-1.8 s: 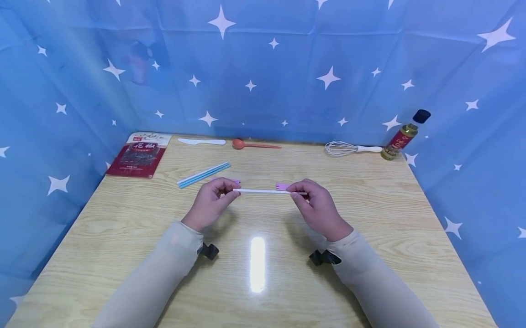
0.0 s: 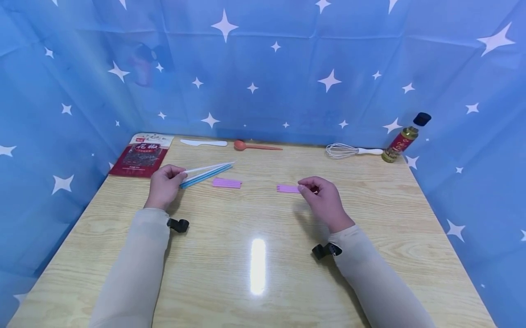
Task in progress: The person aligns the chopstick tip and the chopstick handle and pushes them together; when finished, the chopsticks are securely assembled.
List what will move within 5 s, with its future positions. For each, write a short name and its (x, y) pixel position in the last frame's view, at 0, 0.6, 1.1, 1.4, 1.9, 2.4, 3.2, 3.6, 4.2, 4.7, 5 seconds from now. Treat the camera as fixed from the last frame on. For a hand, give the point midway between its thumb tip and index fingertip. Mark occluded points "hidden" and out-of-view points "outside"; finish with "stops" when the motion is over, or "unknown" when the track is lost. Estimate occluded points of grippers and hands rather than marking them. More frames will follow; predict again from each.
pink chopstick handle: (226, 187) (226, 187) (226, 187) (226, 187) (226, 187) (227, 188) (224, 203) (239, 195) (247, 193) stops
pink chopstick tip: (290, 191) (290, 191) (290, 191) (290, 191) (290, 191) (288, 193) (296, 210) (290, 200) (285, 196) stops
left hand: (191, 171) (186, 174) (187, 176) (206, 176) (230, 188) (230, 192) (227, 202) (242, 196) (252, 193) stops
right hand: (306, 185) (302, 187) (303, 188) (304, 193) (299, 197) (298, 200) (306, 211) (299, 200) (292, 197) stops

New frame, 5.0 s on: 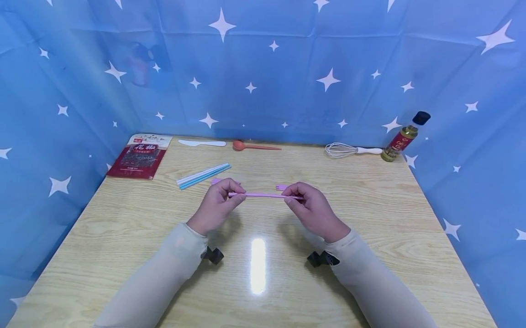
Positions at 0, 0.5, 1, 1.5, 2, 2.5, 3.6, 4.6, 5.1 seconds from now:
pink chopstick handle: (247, 194) (250, 197) (248, 193) (250, 196) (251, 197) (248, 192) (180, 165) (189, 174) (189, 175)
pink chopstick tip: (284, 196) (284, 197) (285, 195) (285, 197) (285, 197) (286, 193) (208, 156) (214, 166) (214, 166)
left hand: (252, 194) (255, 197) (252, 195) (253, 198) (254, 200) (250, 193) (180, 166) (183, 176) (213, 180)

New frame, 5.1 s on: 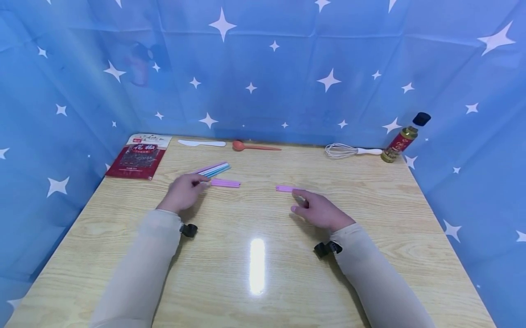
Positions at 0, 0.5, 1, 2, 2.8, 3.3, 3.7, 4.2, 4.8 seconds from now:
pink chopstick handle: (225, 185) (225, 185) (224, 192) (236, 195) (248, 196) (249, 197) (249, 197) (251, 198) (251, 192)
pink chopstick tip: (287, 190) (287, 190) (287, 190) (290, 206) (287, 198) (286, 198) (286, 199) (286, 200) (288, 195)
left hand: (213, 181) (227, 190) (226, 193) (239, 196) (251, 197) (253, 197) (253, 197) (254, 198) (251, 193)

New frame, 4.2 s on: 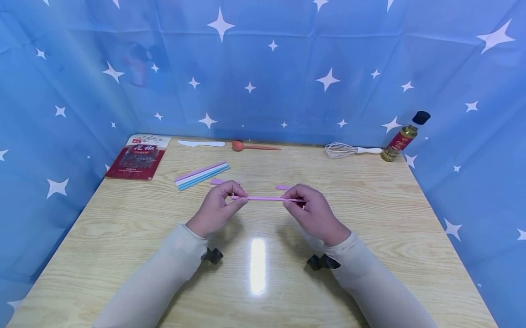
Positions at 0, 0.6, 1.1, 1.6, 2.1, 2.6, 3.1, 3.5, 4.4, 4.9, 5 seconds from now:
pink chopstick handle: (250, 198) (250, 192) (250, 194) (249, 190) (197, 166) (181, 168) (184, 172) (187, 173) stops
pink chopstick tip: (285, 200) (287, 195) (287, 196) (287, 191) (233, 164) (208, 160) (212, 165) stops
pink chopstick tip: (284, 189) (284, 189) (284, 189) (284, 189) (284, 189) (284, 189) (284, 189) (284, 189) (287, 194) (289, 200) (289, 202)
left hand: (254, 198) (250, 193) (249, 196) (240, 190) (193, 167) (177, 169) (179, 174) (179, 177) (222, 188) stops
right hand: (290, 202) (294, 197) (293, 197) (296, 192) (301, 191) (300, 194) (301, 196) (301, 197) (301, 201) (303, 206) (303, 207)

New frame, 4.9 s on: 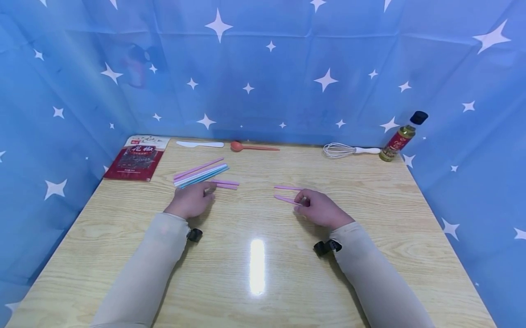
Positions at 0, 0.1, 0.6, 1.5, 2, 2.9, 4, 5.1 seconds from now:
pink chopstick handle: (225, 187) (224, 190) (222, 202) (246, 195) (245, 189) (247, 192) (247, 190) (199, 177)
pink chopstick tip: (288, 200) (287, 202) (287, 215) (283, 194) (282, 190) (283, 192) (284, 191) (231, 168)
left hand: (222, 189) (222, 190) (219, 202) (243, 194) (244, 190) (245, 192) (243, 189) (201, 176)
right hand: (302, 206) (302, 207) (304, 213) (298, 195) (297, 192) (297, 191) (297, 193) (302, 187)

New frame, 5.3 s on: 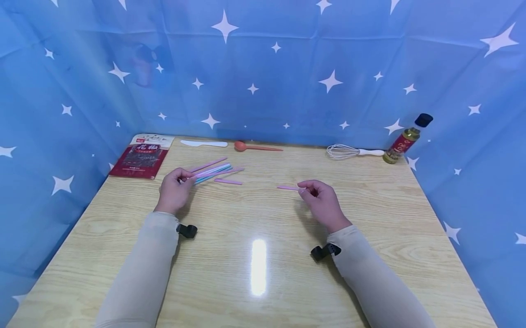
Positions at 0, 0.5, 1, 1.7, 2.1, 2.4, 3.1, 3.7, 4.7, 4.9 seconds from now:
pink chopstick handle: (228, 181) (228, 181) (228, 181) (228, 181) (229, 187) (225, 200) (243, 193) (251, 195) (253, 194) (253, 191)
pink chopstick tip: (290, 188) (290, 188) (290, 188) (290, 188) (288, 195) (289, 205) (287, 202) (287, 194) stops
left hand: (200, 177) (196, 186) (210, 181) (232, 187) (232, 189) (228, 200) (246, 195) (254, 196) stops
right hand: (306, 188) (306, 188) (305, 190) (300, 194) (299, 198) (302, 207) (299, 202) (296, 194) (296, 193) (299, 190)

